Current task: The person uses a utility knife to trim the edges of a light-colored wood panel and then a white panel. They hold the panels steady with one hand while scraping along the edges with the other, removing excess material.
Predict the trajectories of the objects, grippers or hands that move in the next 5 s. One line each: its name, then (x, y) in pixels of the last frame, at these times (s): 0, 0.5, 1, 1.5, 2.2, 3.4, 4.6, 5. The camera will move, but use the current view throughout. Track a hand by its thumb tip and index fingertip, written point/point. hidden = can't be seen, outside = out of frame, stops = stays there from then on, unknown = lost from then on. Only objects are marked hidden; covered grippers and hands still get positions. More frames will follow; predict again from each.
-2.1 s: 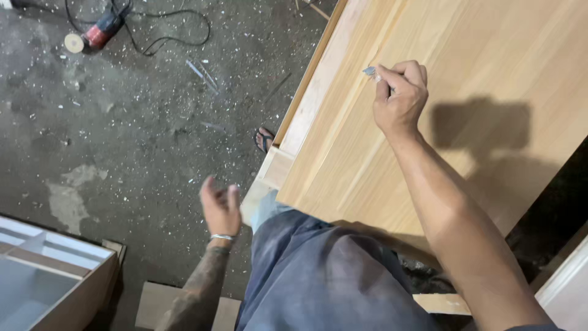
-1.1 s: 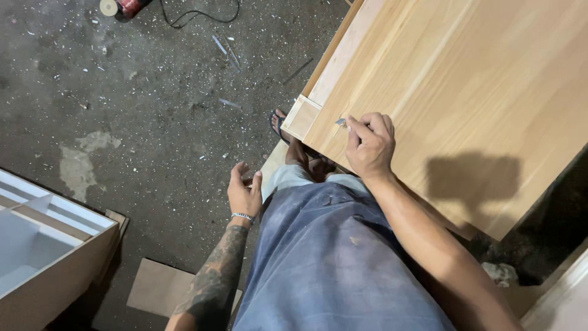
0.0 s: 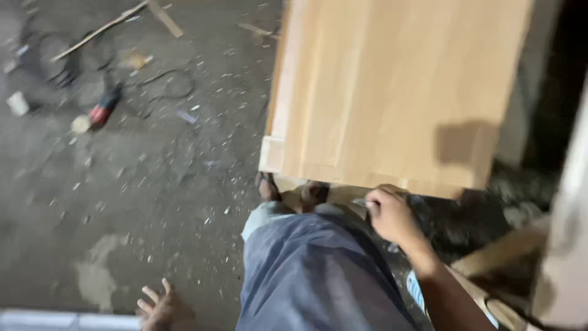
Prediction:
metal utility knife blade: (364, 202) (491, 190) (464, 167) (484, 186) hidden outside outside outside
light wood-grain panel: (404, 69) (398, 64) (375, 39) (376, 46) (355, 3) stops
left hand: (194, 304)/(170, 268) (306, 127)/(291, 114) (297, 107)/(280, 119) (336, 129)/(317, 115) outside outside outside outside
right hand: (385, 201)/(380, 201) (493, 193)/(490, 192) (458, 163)/(457, 164) (480, 177)/(482, 163) (511, 46)/(501, 54) outside outside outside

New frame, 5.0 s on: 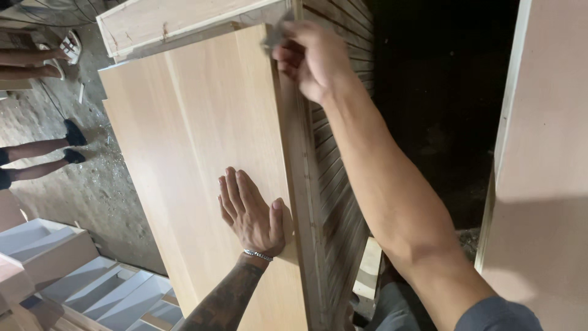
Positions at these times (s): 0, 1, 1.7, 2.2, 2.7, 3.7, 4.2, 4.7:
metal utility knife blade: (277, 34) (272, 33) (274, 55) (283, 108) (291, 158) (299, 224) (299, 236) (307, 280)
left hand: (276, 201)/(237, 172) (278, 197)/(238, 169) (278, 198)/(238, 169) (278, 198)/(238, 170) (280, 197)/(239, 171) (268, 218)/(247, 198) (272, 308)/(260, 283) (271, 302)/(257, 277)
right hand: (286, 32)/(278, 33) (279, 36)/(272, 25) (282, 55)/(277, 50) (290, 107)/(289, 108) (298, 155)/(297, 160) (304, 224)/(300, 225) (302, 234)/(302, 236) (309, 276)/(310, 282)

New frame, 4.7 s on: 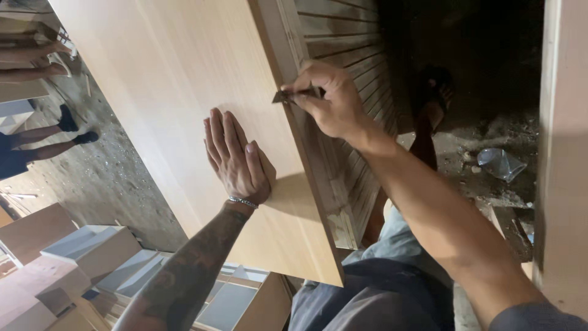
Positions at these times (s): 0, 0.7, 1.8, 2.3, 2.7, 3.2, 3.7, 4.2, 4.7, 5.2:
metal utility knife blade: (285, 97) (325, 211) (334, 236) (337, 255) (323, 211) (342, 274) (344, 280) (348, 282) (346, 274) (344, 271)
left hand: (249, 145)/(226, 115) (253, 146)/(227, 117) (299, 221)/(275, 194) (300, 224)/(277, 196) (300, 224)/(275, 196) (300, 221)/(276, 196) (302, 234)/(279, 205) stops
right hand: (288, 95)/(289, 93) (324, 206)/(324, 208) (334, 238)/(340, 237) (337, 252)/(340, 253) (333, 210)/(332, 211) (344, 270)/(345, 273) (342, 277)/(344, 279) (349, 280)/(346, 282) (345, 274)/(344, 271) (346, 274)/(346, 267)

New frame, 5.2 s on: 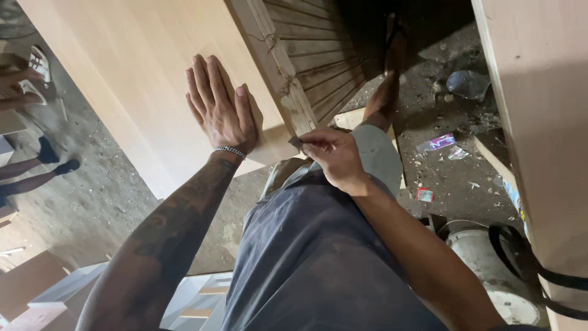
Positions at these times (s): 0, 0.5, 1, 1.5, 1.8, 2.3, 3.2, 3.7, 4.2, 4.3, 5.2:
metal utility knife blade: (298, 143) (309, 144) (346, 123) (356, 119) (394, 101) (290, 130) (269, 73) (217, 130) (312, 45) (314, 45) (333, 54)
light wood-grain panel: (161, 32) (161, 32) (161, 32) (161, 32) (161, 32) (161, 32) (161, 32) (161, 32) (152, 7) (151, 7) outside
left hand: (240, 89)/(209, 58) (240, 89)/(208, 59) (289, 205)/(289, 192) (278, 238)/(281, 235) (278, 227)/(282, 226) (270, 167)/(283, 154) (228, 93)/(232, 88) (181, 137)/(187, 142) (166, 191)/(182, 196) (164, 190)/(183, 195) (168, 197)/(188, 205)
right hand: (301, 146)/(299, 136) (315, 144)/(312, 137) (325, 131)/(337, 124) (338, 133)/(344, 144) (380, 109)/(379, 101) (320, 133)/(325, 122) (272, 106)/(266, 86) (250, 119)/(243, 92) (316, 58)/(319, 60) (306, 51)/(318, 58) (300, 33)/(340, 64)

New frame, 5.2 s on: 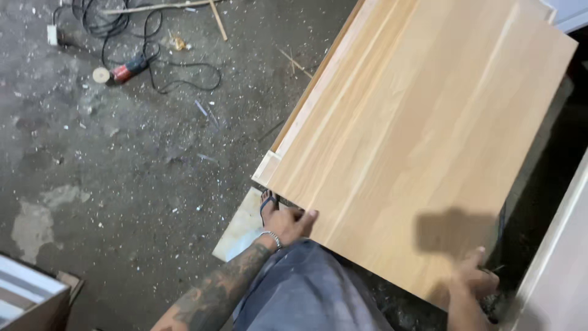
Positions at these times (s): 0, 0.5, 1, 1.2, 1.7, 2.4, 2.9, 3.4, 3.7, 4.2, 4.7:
metal utility knife blade: (489, 270) (496, 277) (503, 285) (506, 288) (471, 288) (481, 284) (486, 274) (455, 268) hidden hidden hidden
light wood-grain panel: (432, 124) (457, 137) (442, 147) (449, 149) (419, 156) (418, 141) (422, 142) (396, 139) (411, 148) (420, 181) (412, 170)
left hand: (316, 212)/(302, 227) (343, 250)/(324, 260) (337, 231)/(328, 243) (338, 240)/(330, 245) (291, 211)/(288, 215) (380, 203)/(361, 186) (393, 199)/(373, 182) (297, 196)/(268, 207) (279, 224)/(270, 228) (369, 319)/outside (368, 245)/(371, 243)
right hand: (485, 248)/(476, 271) (502, 266)/(516, 292) (493, 278)/(503, 294) (491, 278)/(505, 289) (453, 272)/(466, 287) (476, 284)/(474, 283) (482, 275)/(475, 279) (448, 267)/(440, 269) (453, 268)/(449, 278) (518, 251)/(535, 254) (485, 266)/(507, 283)

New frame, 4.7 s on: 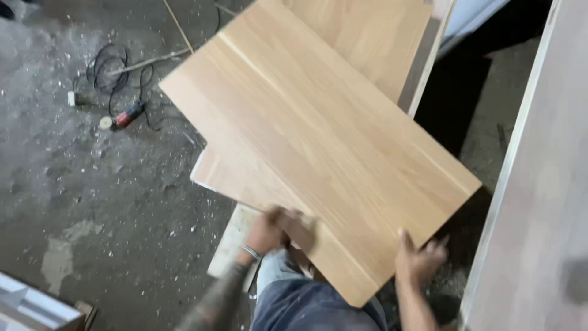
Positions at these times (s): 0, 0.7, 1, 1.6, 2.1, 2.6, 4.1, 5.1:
metal utility knife blade: hidden hidden hidden hidden hidden (429, 172) (481, 39) (479, 21)
light wood-grain panel: (317, 147) (304, 144) (270, 170) (301, 163) (323, 135) (299, 101) stops
left hand: (282, 222)/(286, 221) (184, 78)/(181, 99) (134, 160)/(140, 180) (256, 247)/(258, 251) (332, 280)/(326, 287) (348, 200)/(317, 187) (423, 79)/(409, 51) (433, 75)/(416, 49)
right hand: (406, 232)/(434, 247) (417, 258)/(432, 288) (437, 211)/(461, 235) (424, 93)/(445, 93) (413, 160)/(422, 165) (430, 174)/(422, 175) (485, 43)/(478, 38) (482, 25)/(478, 27)

